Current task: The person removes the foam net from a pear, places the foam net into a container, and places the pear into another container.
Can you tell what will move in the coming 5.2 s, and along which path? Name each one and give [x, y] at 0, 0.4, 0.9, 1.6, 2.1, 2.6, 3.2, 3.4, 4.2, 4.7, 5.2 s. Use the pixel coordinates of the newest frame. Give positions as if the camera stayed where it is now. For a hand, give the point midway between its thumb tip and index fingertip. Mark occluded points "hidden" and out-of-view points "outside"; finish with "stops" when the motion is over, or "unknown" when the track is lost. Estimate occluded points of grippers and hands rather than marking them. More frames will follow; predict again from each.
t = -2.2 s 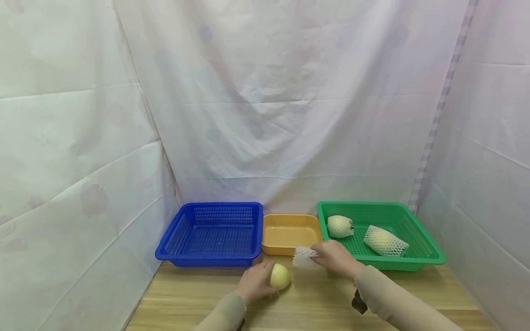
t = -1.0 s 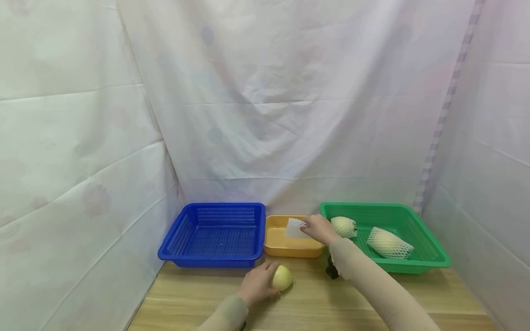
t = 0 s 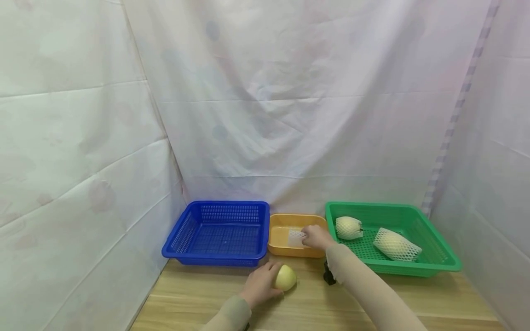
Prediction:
right hand: [302, 241] [303, 240] [303, 238] [309, 230] [299, 237] [300, 241] [298, 244] [298, 246] [301, 241] [313, 240] [338, 253]

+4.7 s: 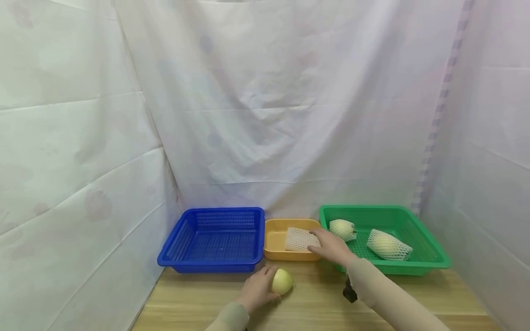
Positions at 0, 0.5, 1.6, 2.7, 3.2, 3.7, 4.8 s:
bare yellow pear: [281, 281] [281, 282] [282, 281] [282, 277] [283, 273] [285, 274] [286, 269]
left hand: [279, 285] [279, 286] [280, 285] [281, 282] [282, 276] [284, 276] [286, 272]
right hand: [308, 242] [333, 255] [335, 264] stops

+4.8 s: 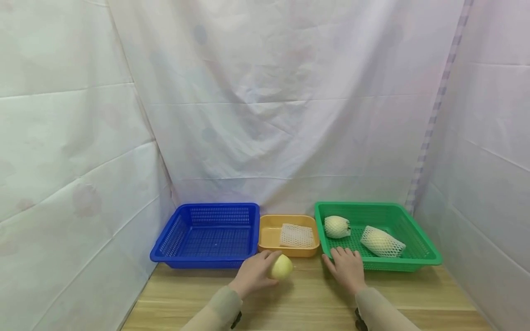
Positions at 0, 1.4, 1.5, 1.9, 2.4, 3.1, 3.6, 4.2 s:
bare yellow pear: [280, 267] [271, 250] [270, 249] [265, 246] [256, 240] [246, 231] [240, 229] [233, 226]
left hand: [280, 270] [270, 253] [270, 253] [265, 248] [256, 243] [247, 234] [241, 232] [233, 230]

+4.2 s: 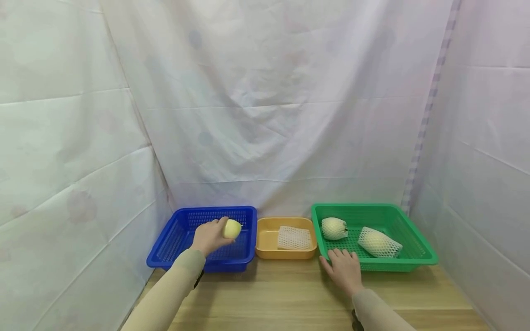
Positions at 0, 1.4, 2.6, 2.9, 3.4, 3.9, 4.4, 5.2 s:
bare yellow pear: [230, 229] [233, 238] [235, 243] [235, 244] [236, 246] stops
left hand: [230, 233] [232, 242] [236, 246] [235, 248] [235, 249] [235, 251] stops

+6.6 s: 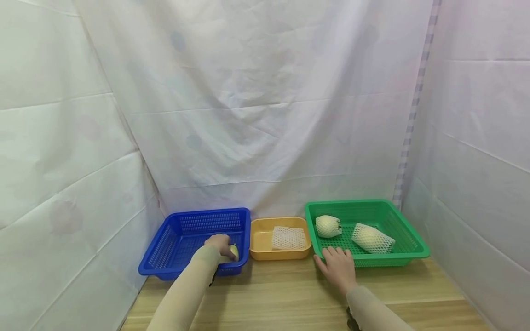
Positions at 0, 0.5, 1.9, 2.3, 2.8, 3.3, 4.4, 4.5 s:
left hand: [231, 256] [230, 246] [245, 261] stops

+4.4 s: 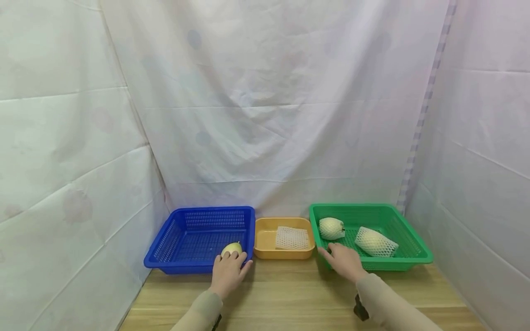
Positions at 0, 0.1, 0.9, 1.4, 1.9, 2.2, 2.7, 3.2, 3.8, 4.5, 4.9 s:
right hand: [325, 256] [326, 254] [346, 225] [357, 225] [365, 228] [367, 233] [367, 235] [367, 236] [369, 243] [371, 238] [371, 246]

